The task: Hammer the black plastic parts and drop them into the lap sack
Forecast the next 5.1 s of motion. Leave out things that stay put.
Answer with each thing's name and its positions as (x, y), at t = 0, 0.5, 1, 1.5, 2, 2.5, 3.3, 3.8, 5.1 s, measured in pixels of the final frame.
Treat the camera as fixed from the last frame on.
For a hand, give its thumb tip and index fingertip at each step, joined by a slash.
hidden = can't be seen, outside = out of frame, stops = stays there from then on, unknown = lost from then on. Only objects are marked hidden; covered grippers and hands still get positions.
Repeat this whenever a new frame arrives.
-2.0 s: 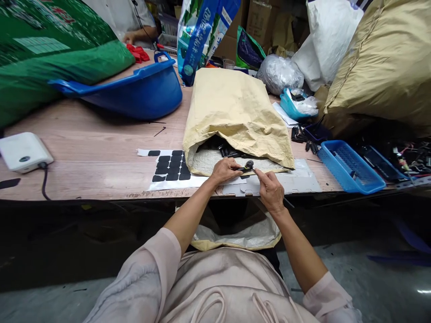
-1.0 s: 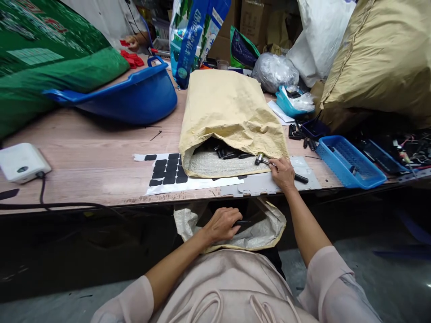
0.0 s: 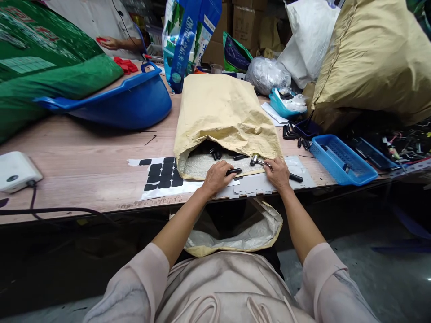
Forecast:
small metal hammer with black handle: (273, 169) (267, 170) (259, 179) (272, 168) stops
black plastic part: (234, 170) (235, 170) (236, 170) (235, 171) (243, 181) hidden hidden hidden hidden
black plastic part: hidden hidden hidden hidden hidden hidden (217, 158) (233, 170) (233, 171)
left hand: (233, 174)/(232, 172) (236, 174)/(236, 171) (236, 174)/(237, 171) (237, 175)/(236, 170) (245, 186)/(244, 183) (231, 230)/(231, 228) (220, 160)/(219, 159) (234, 173)/(234, 170) (234, 174)/(234, 171)
right hand: (265, 165)/(262, 162) (260, 165)/(256, 163) (252, 172)/(248, 169) (262, 164)/(259, 163) stops

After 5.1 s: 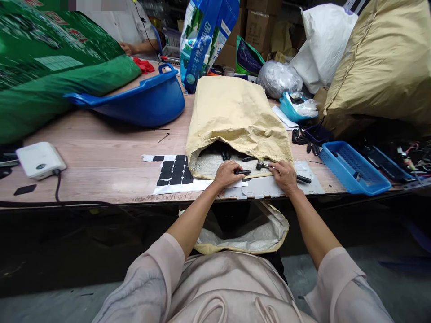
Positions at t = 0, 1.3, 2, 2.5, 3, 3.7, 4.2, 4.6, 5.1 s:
small metal hammer with black handle: (281, 172) (279, 172) (281, 172) (263, 180) (270, 177) (277, 170) stops
black plastic part: hidden (245, 159) (243, 170) (238, 170) (243, 170) (243, 171) (254, 211) hidden hidden
left hand: (242, 175)/(242, 172) (247, 161)/(245, 158) (240, 174)/(240, 171) (240, 174)/(238, 173) (240, 174)/(239, 172) (240, 174)/(239, 174) (247, 210)/(247, 209) (231, 222)/(233, 216) (224, 151)/(223, 155)
right hand: (271, 167)/(267, 165) (269, 168)/(267, 166) (271, 165)/(268, 161) (253, 173)/(247, 167) (261, 169)/(257, 163) (268, 166)/(265, 163) stops

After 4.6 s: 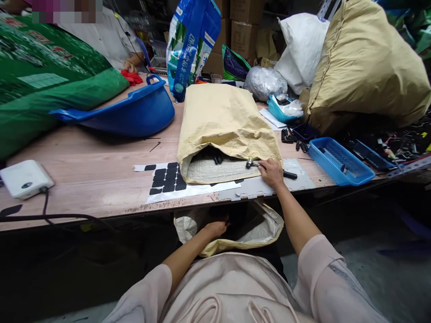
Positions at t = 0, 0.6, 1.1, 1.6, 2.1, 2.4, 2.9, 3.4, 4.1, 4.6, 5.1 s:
small metal hammer with black handle: (269, 170) (269, 169) (269, 169) (270, 170) (262, 173) (259, 178) (268, 170) stops
black plastic part: hidden (215, 156) (223, 169) (234, 173) (233, 174) (233, 173) (233, 173) (233, 173) hidden hidden hidden
left hand: (228, 226)/(231, 220) (216, 156)/(215, 160) (221, 174)/(220, 173) (233, 177)/(234, 173) (233, 177)/(233, 174) (233, 177)/(234, 175) (233, 177)/(234, 174) (232, 172)/(232, 174) (233, 234)/(233, 232) (237, 184)/(236, 187) (220, 170)/(219, 167)
right hand: (259, 167)/(257, 164) (260, 167)/(257, 164) (260, 167)/(257, 164) (260, 166)/(257, 163) (254, 169)/(247, 163) (250, 173)/(242, 168) (259, 165)/(254, 160) (259, 167)/(257, 163) stops

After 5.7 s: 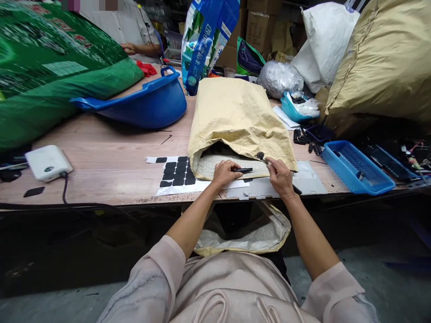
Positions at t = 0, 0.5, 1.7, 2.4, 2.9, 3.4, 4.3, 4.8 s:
small metal hammer with black handle: (276, 172) (263, 179) (264, 174) (272, 174) (280, 170) stops
black plastic part: hidden hidden hidden hidden hidden hidden (247, 155) (237, 168)
right hand: (269, 166)/(264, 159) (254, 173)/(246, 167) (253, 168)/(247, 162) (262, 167)/(258, 161) (270, 167)/(267, 164) (270, 167)/(267, 164) (270, 166)/(266, 164) (268, 168)/(264, 166)

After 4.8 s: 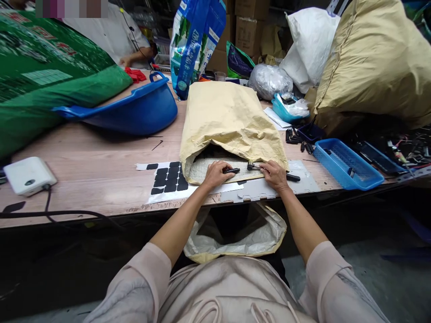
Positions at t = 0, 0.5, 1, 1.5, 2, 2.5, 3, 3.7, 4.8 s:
small metal hammer with black handle: (271, 172) (258, 176) (260, 177) (271, 170) (269, 170) (269, 171) (270, 170) (258, 174) (270, 171)
black plastic part: hidden hidden hidden hidden hidden (232, 155) (233, 171) stops
left hand: (233, 173)/(232, 170) (234, 174)/(234, 170) (234, 173)/(235, 170) (234, 173)/(233, 170) (236, 224)/(237, 218) (234, 160)/(234, 155) (230, 173)/(230, 171) stops
right hand: (262, 168)/(258, 166) (248, 171)/(241, 166) (251, 171)/(244, 166) (261, 167)/(256, 164) (259, 168)/(256, 165) (259, 168)/(256, 165) (259, 168)/(256, 165) (246, 169)/(241, 165) (260, 168)/(256, 165)

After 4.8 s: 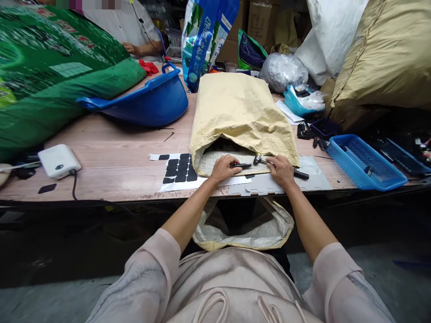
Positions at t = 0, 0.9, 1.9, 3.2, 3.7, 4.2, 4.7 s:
small metal hammer with black handle: (279, 167) (279, 168) (278, 167) (268, 168) (277, 167) stops
black plastic part: hidden hidden (239, 165) (241, 164) (240, 165) (244, 172) hidden
left hand: (240, 169)/(239, 166) (234, 163)/(235, 163) (241, 169)/(240, 164) (240, 167)/(242, 164) (240, 167)/(241, 164) (246, 177)/(245, 175) (241, 218)/(242, 210)
right hand: (269, 163)/(265, 160) (268, 163)/(265, 160) (268, 163)/(265, 160) (257, 164)/(252, 160) (266, 161)/(261, 158) stops

